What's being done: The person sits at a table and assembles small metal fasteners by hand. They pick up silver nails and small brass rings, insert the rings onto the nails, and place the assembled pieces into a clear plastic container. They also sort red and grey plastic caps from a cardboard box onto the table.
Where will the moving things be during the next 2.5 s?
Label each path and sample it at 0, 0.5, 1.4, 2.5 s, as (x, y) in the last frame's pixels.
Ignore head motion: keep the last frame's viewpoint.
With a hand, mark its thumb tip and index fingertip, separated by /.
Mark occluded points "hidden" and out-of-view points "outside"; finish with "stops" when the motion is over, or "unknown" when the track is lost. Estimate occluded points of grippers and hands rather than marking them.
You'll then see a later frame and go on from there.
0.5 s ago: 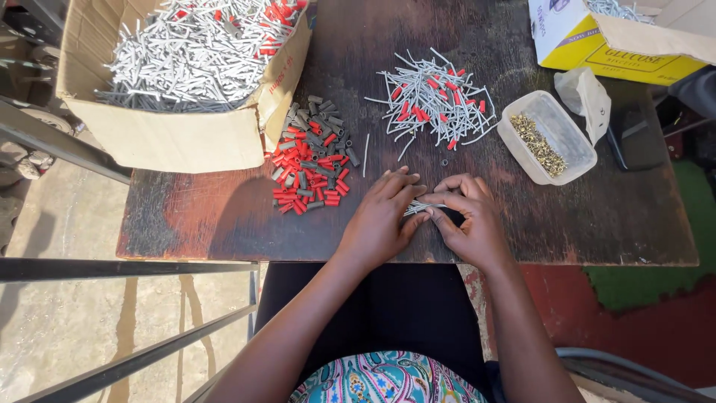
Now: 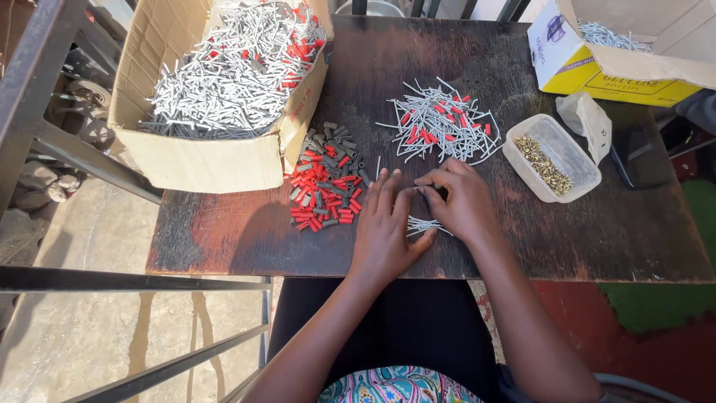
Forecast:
small bunch of thin white-grey pins: (424, 226) (440, 222) (427, 228) (425, 220)
left hand: (431, 232)/(414, 193) (439, 240)/(437, 200) (435, 239)/(430, 217) (414, 225)/(409, 218)
right hand: (424, 190)/(421, 185) (453, 239)/(454, 201) (449, 229)/(444, 214) (436, 224)/(430, 219)

